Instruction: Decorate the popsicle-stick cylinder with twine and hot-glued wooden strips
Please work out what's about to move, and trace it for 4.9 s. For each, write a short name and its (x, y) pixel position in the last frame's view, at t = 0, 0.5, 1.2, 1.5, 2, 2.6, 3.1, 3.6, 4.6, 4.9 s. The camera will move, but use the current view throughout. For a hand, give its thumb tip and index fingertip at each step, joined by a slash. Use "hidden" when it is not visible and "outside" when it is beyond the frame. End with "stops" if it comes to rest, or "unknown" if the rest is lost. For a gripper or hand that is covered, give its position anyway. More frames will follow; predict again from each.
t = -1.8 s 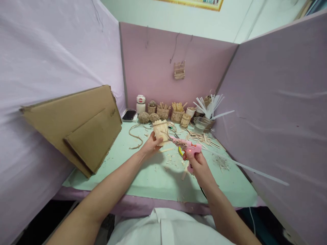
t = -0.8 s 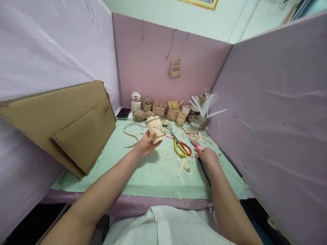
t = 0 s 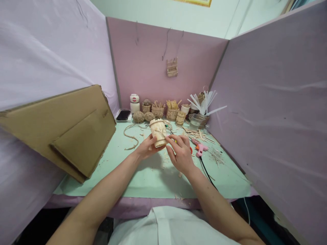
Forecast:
left hand: (157, 137)/(162, 132) (159, 138)/(163, 132) (160, 139)/(164, 133) (159, 139)/(164, 132) (157, 137)/(163, 133) (152, 130)/(164, 134) (156, 134)/(166, 136) (158, 139)/(166, 138) (160, 142)/(166, 138) (165, 144)/(159, 133)
right hand: (168, 145)/(164, 138) (170, 144)/(168, 138) (167, 146)/(164, 138) (168, 146)/(166, 139) (173, 145)/(174, 137) (170, 148)/(171, 144) (168, 152)/(168, 142) (167, 153)/(167, 142) (173, 148)/(176, 141) (169, 148)/(173, 141)

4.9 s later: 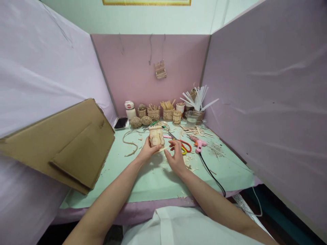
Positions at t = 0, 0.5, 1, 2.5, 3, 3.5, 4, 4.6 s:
popsicle-stick cylinder: (156, 137) (160, 137) (162, 138) (113, 128) (101, 130) (98, 132) stops
length of jute twine: hidden hidden hidden hidden hidden hidden (140, 128) (150, 107)
left hand: (162, 145)/(155, 136) (161, 143)/(161, 134) (163, 148)/(160, 135) (123, 127)/(112, 129) (114, 127)/(97, 132) (113, 129)/(98, 134) (112, 129)/(100, 133) (113, 129)/(102, 134)
right hand: (166, 149)/(168, 142) (163, 149)/(165, 140) (161, 149)/(163, 141) (165, 167)/(165, 173) (162, 129)/(164, 130) (139, 131)/(140, 131) (136, 128)/(138, 126) (148, 103)/(152, 104)

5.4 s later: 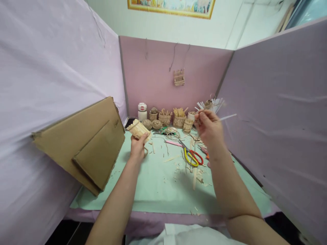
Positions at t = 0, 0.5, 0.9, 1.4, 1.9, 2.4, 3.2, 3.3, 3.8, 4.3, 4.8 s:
popsicle-stick cylinder: (138, 130) (158, 140) (160, 143) (164, 144) stops
length of jute twine: (190, 140) (175, 172) (175, 171) (177, 172) (174, 155) (171, 147) (166, 180) stops
left hand: (147, 132)/(140, 130) (164, 149)/(158, 140) (163, 152)/(156, 142) (160, 153)/(155, 140) (164, 141)/(162, 144) (133, 143)/(132, 148) (163, 154)/(158, 155) (165, 151)/(162, 151) (171, 147)/(168, 147) (172, 149)/(169, 152) (163, 149)/(153, 136)
right hand: (198, 114)/(201, 113) (176, 135)/(177, 137) (175, 137)/(175, 139) (180, 136)/(181, 138) (180, 138)/(180, 140) (203, 130)/(205, 133) (176, 143)/(175, 145) (173, 144)/(173, 146) (170, 145)/(170, 148) (171, 146)/(171, 147) (176, 140)/(175, 142)

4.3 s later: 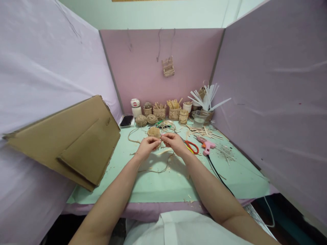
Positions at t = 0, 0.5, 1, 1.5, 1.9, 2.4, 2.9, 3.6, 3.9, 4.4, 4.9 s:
popsicle-stick cylinder: (154, 135) (154, 135) (153, 134) (151, 133) (152, 133) (152, 134) (150, 134) (148, 129) stops
left hand: (162, 141)/(160, 144) (156, 142)/(145, 130) (154, 135)/(154, 130) (151, 132)/(153, 130) (156, 136)/(152, 130) (155, 135)/(152, 130) (147, 137)/(155, 133) (151, 131)/(148, 128) (147, 130)/(148, 127) (144, 128)/(147, 126) (146, 129)/(147, 129)
right hand: (160, 137)/(162, 139) (165, 132)/(165, 134) (163, 135)/(163, 137) (159, 139)/(160, 142) (159, 140)/(160, 142) (159, 140)/(160, 143) (150, 147)/(149, 150) (156, 148)/(157, 152) (158, 151)/(160, 156) (187, 141)/(187, 145) (193, 137)/(197, 135)

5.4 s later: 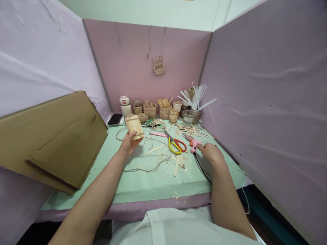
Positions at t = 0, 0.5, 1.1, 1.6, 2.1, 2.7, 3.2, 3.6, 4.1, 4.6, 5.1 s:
popsicle-stick cylinder: (134, 127) (136, 129) (139, 129) (143, 131) (144, 131) (144, 131) (144, 131) stops
pink hot glue gun: (195, 143) (196, 139) (168, 139) (158, 142) (157, 142) (158, 142) (158, 142) (158, 142) (187, 131) (194, 144) (195, 145)
left hand: (137, 130)/(137, 128) (139, 131)/(137, 128) (143, 134)/(140, 130) (148, 137)/(143, 132) (149, 138)/(144, 132) (149, 138)/(144, 132) (150, 138)/(143, 132) (149, 138)/(141, 131) (147, 137)/(139, 131) (147, 137)/(140, 131) (146, 136)/(143, 131)
right hand: (197, 144)/(201, 151) (193, 142)/(193, 146) (164, 143)/(165, 142) (157, 146)/(155, 139) (157, 146)/(154, 137) (157, 146)/(154, 137) (157, 146)/(154, 139) (157, 147)/(154, 141) (183, 130)/(182, 136) (194, 145)/(196, 153) (151, 145)/(149, 137)

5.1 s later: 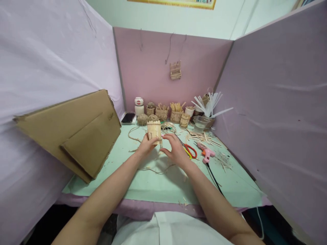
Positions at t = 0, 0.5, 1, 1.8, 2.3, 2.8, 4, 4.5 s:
popsicle-stick cylinder: (154, 131) (156, 131) (156, 132) (157, 132) (158, 132) (159, 134) (160, 136) (160, 137)
right hand: (163, 146)/(162, 138) (162, 140)/(160, 142) (164, 138)/(162, 139) (162, 139)/(161, 141) (162, 139)/(163, 143) (163, 139)/(167, 142) (166, 137)/(170, 138) (169, 136)/(171, 137)

